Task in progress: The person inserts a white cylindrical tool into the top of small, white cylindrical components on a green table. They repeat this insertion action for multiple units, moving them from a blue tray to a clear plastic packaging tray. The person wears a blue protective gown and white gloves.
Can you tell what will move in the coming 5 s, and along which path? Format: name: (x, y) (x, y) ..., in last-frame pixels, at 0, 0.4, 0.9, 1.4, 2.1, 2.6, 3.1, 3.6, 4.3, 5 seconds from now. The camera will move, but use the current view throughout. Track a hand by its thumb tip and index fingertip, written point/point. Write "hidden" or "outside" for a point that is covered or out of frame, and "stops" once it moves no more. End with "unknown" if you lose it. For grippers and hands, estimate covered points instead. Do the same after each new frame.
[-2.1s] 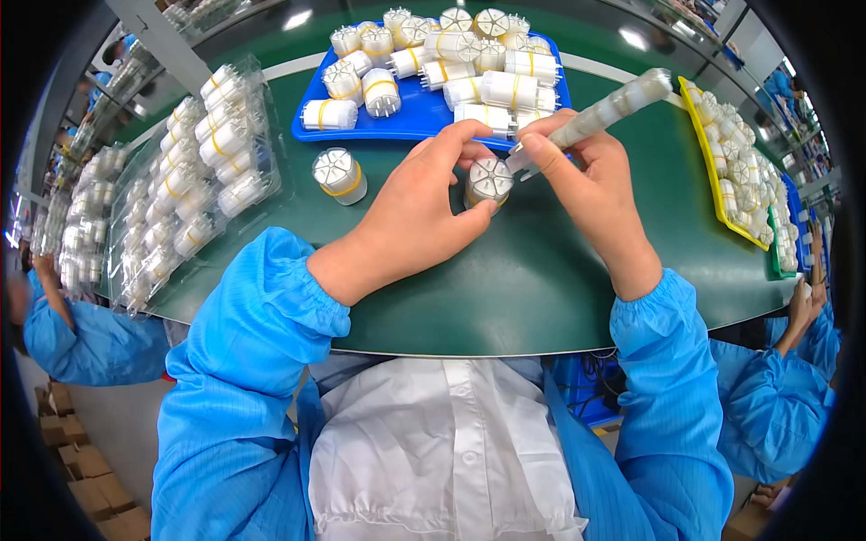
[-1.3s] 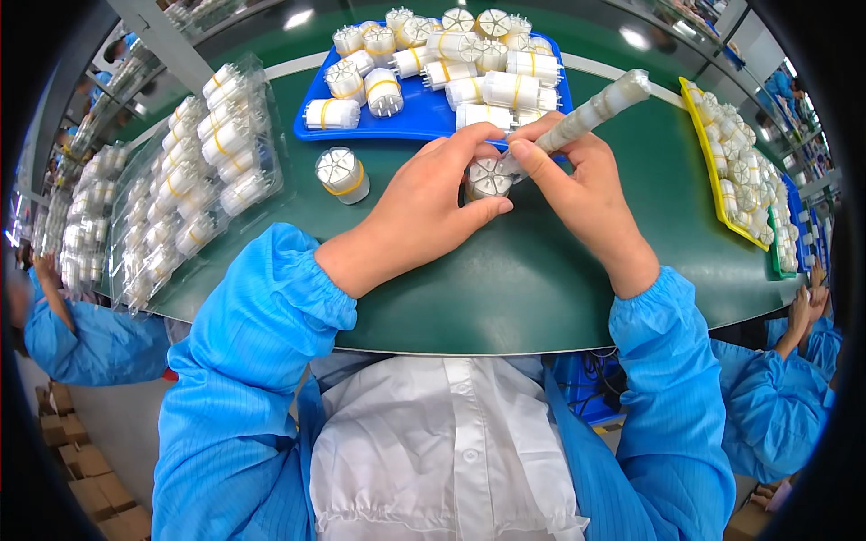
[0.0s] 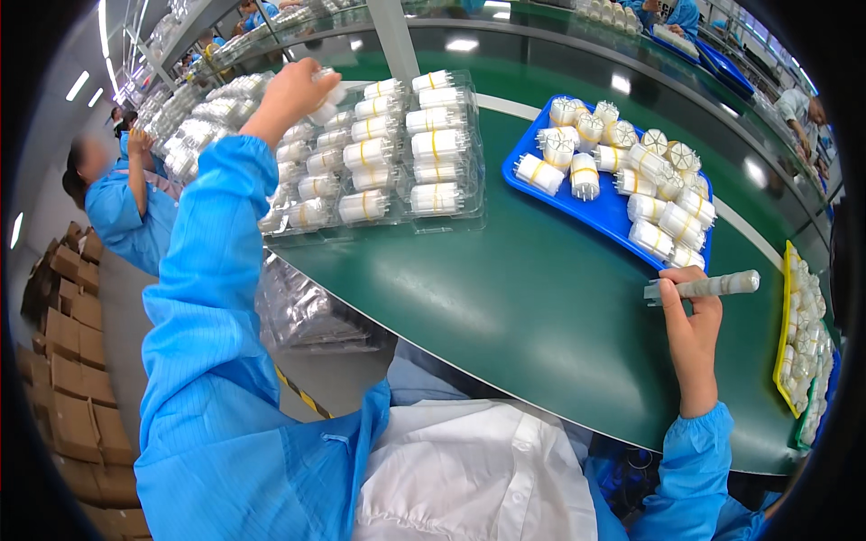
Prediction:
white tape-wrapped cylindrical tool: (701, 287) (705, 289) (686, 293) (711, 284) (710, 277) (710, 275) (710, 276) (717, 282) (711, 271) (708, 274)
white cylindrical component with yellow band: (539, 173) (539, 173) (542, 174) (617, 250) (631, 297) (633, 297) (633, 295) (635, 295) (635, 290) (540, 230)
white cylindrical component with yellow band: (585, 176) (585, 176) (585, 176) (585, 176) (585, 176) (585, 176) (585, 176) (585, 176) (585, 176) (612, 238)
left hand: (334, 78)/(315, 71) (368, 60)/(347, 67) (520, 170)/(535, 153) (610, 270)/(638, 234) (625, 317)/(648, 254) (624, 315)/(648, 257) (626, 316)/(646, 257) (627, 317)/(649, 256) (626, 305)/(654, 265) (604, 202)/(598, 187)
right hand: (664, 282)/(666, 281) (667, 283)/(668, 280) (644, 293)/(651, 286) (664, 279)/(668, 271) (663, 282)/(663, 272) (665, 280)/(665, 271) (664, 278)/(665, 271) (670, 279)/(670, 272) (672, 273)/(669, 268) (666, 274)/(667, 267)

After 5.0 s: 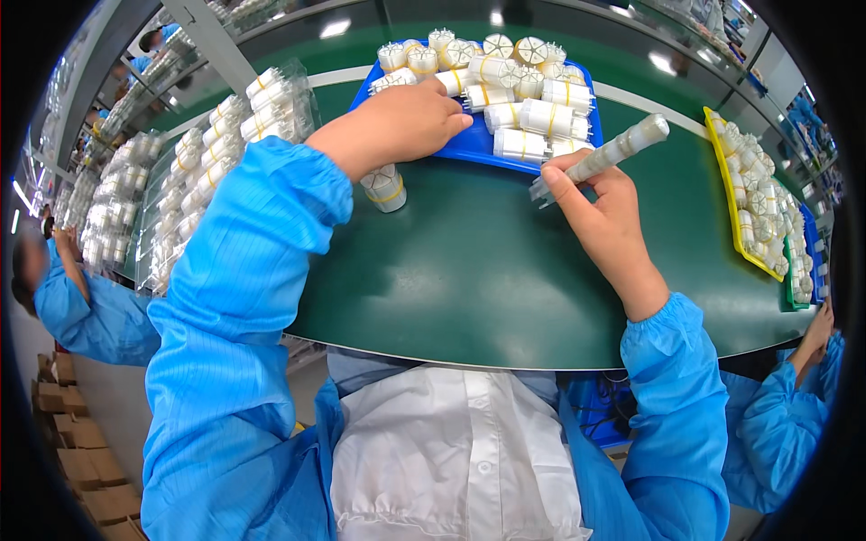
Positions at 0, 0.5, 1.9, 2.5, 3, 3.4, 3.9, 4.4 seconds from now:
white tape-wrapped cylindrical tool: (599, 160) (628, 155) (600, 166) (603, 167) (600, 163) (602, 170) (614, 170) (616, 170)
white cylindrical component with yellow band: (383, 187) (383, 187) (383, 187) (383, 187) (383, 187) (383, 187) (274, 127) hidden
white cylindrical component with yellow band: (477, 164) (508, 208) (516, 211) (517, 211) (517, 213) (353, 216) (260, 165) hidden
left hand: (458, 128)/(451, 116) (522, 237)/(518, 184) (513, 228)/(514, 165) (511, 231)/(515, 164) (522, 240)/(524, 170) (363, 223)/(356, 154) (262, 123)/(251, 110) (166, 147)/(153, 150)
right hand: (545, 176)/(548, 169) (562, 170)/(559, 164) (543, 183)/(545, 177) (545, 183)/(547, 177) (546, 179)/(546, 177) (547, 182)/(546, 181) (564, 179)/(562, 180) (569, 176)/(567, 177)

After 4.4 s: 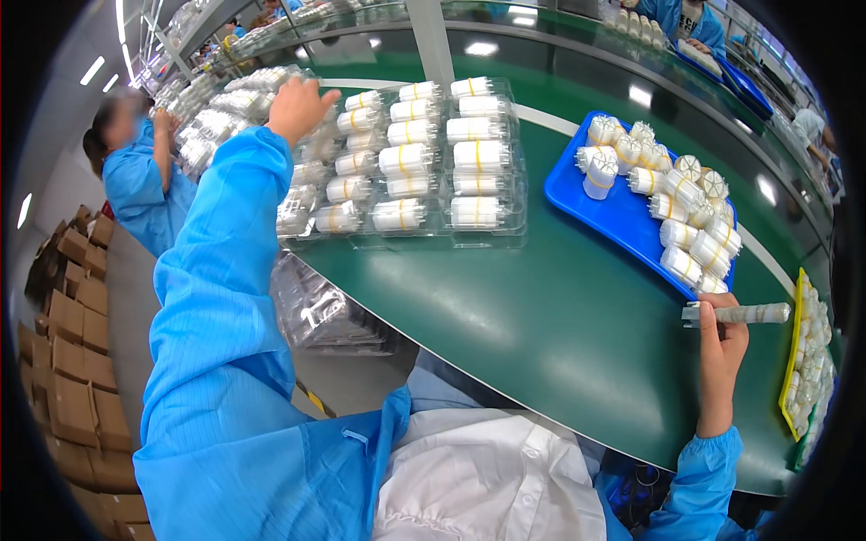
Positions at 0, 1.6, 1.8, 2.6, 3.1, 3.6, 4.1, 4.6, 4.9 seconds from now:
white cylindrical component with yellow band: (599, 172) (658, 316) (661, 321) (662, 322) (659, 322) (663, 321) (666, 323) (596, 250) (598, 252)
white cylindrical component with yellow band: (677, 207) (677, 207) (677, 207) (677, 207) (677, 207) (677, 207) (677, 207) (677, 207) (613, 162)
left hand: (329, 93)/(311, 89) (650, 334)/(674, 295) (653, 335)/(680, 288) (654, 335)/(676, 280) (647, 332)/(671, 281) (639, 325)/(671, 280) (648, 331)/(674, 284) (582, 243)/(601, 212) (591, 159)/(584, 134)
right hand: (704, 305)/(701, 303) (693, 309)/(692, 305) stops

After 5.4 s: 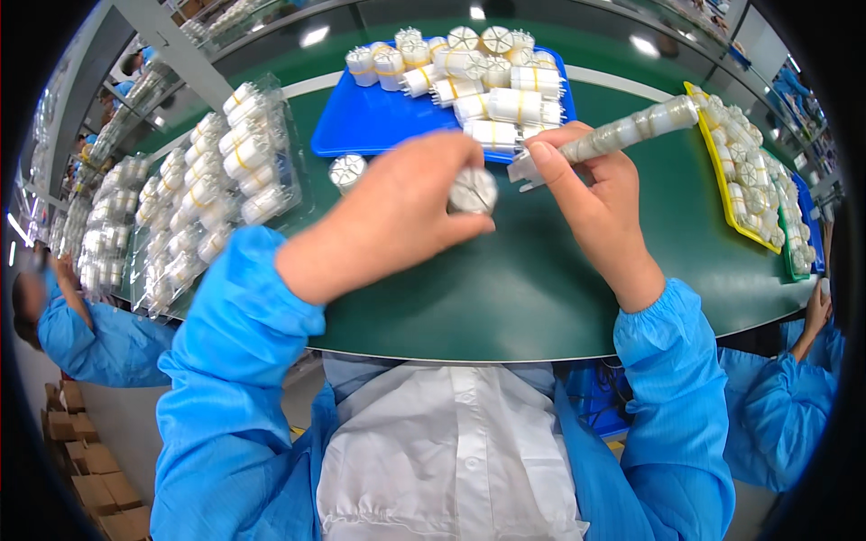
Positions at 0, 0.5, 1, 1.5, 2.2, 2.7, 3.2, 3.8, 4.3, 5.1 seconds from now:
white tape-wrapped cylindrical tool: (604, 139) (577, 155) (589, 150) (585, 146) (572, 146) (572, 148) (577, 156) (579, 165) (579, 161) (540, 190)
white cylindrical component with yellow band: (349, 174) (349, 174) (349, 174) (349, 174) (349, 174) (349, 174) (349, 174) (204, 155) hidden hidden
white cylindrical component with yellow band: (471, 192) (478, 212) (478, 212) (482, 209) (485, 210) (487, 211) (351, 222) (213, 194) hidden hidden
left hand: (480, 221)/(478, 164) (499, 242)/(478, 188) (490, 236)/(486, 183) (487, 232)/(483, 173) (489, 232)/(485, 163) (491, 236)/(490, 158) (361, 230)/(353, 159) (200, 150)/(192, 139) (133, 196)/(132, 205) (360, 74)/(360, 49)
right hand: (535, 150)/(532, 149) (509, 181)/(515, 175) (516, 174)/(519, 167) (514, 174)/(517, 167) (513, 174)/(515, 165) (514, 173)/(514, 166) (515, 175)/(519, 173) (527, 178)/(530, 178) (529, 175)/(531, 175) (486, 211)/(498, 199)

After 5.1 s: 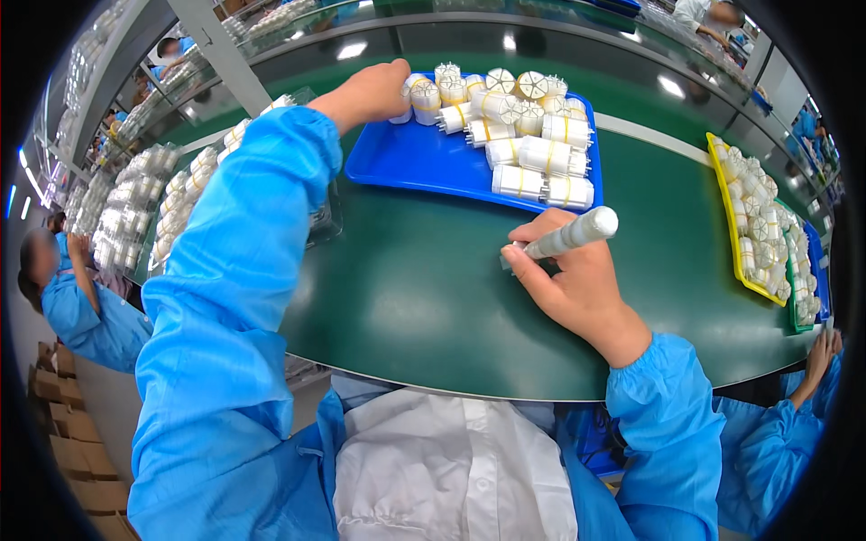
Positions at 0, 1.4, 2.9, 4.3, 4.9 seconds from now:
white tape-wrapped cylindrical tool: (562, 239) (588, 212) (606, 197) (660, 176) (597, 199)
white cylindrical component with yellow band: (401, 103) (494, 253) (506, 253) (401, 210) (401, 210)
white cylindrical component with yellow band: (544, 154) (544, 154) (544, 154) (529, 200) (508, 251)
left hand: (400, 103)/(402, 77) (501, 273)/(509, 213) (504, 276)/(515, 208) (529, 224)/(538, 166) (520, 281)/(504, 223)
right hand: (509, 254)/(521, 244) (520, 232)/(528, 223) (543, 218)/(544, 210) (600, 174)/(596, 172) (540, 224)/(546, 217)

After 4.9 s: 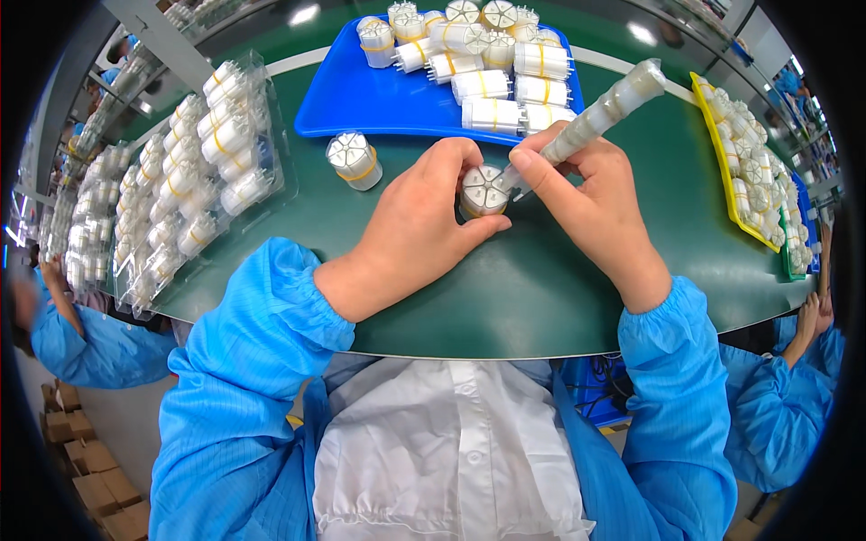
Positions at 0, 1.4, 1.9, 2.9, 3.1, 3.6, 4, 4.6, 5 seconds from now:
white tape-wrapped cylindrical tool: (582, 128) (593, 126) (594, 126) (590, 136) (599, 134) (586, 136) (584, 152) (569, 188) (536, 187)
white cylindrical component with yellow band: (355, 160) (355, 160) (355, 160) (360, 152) (361, 142) (150, 166) (155, 169) hidden hidden
left hand: (499, 225)/(476, 162) (485, 218)/(482, 152) (478, 217)/(484, 148) (368, 176)/(346, 127) (374, 164)/(348, 120) (154, 172)/(138, 163) (162, 174)/(153, 162) (140, 121)/(136, 121) (371, 40)/(361, 9)
right hand: (518, 158)/(523, 151) (523, 156)/(523, 147) (525, 155)/(522, 146) (532, 151)/(530, 151) (543, 147)/(542, 150) (535, 150)/(536, 152) (525, 166)/(527, 161) (501, 199)/(507, 182) (491, 196)/(504, 186)

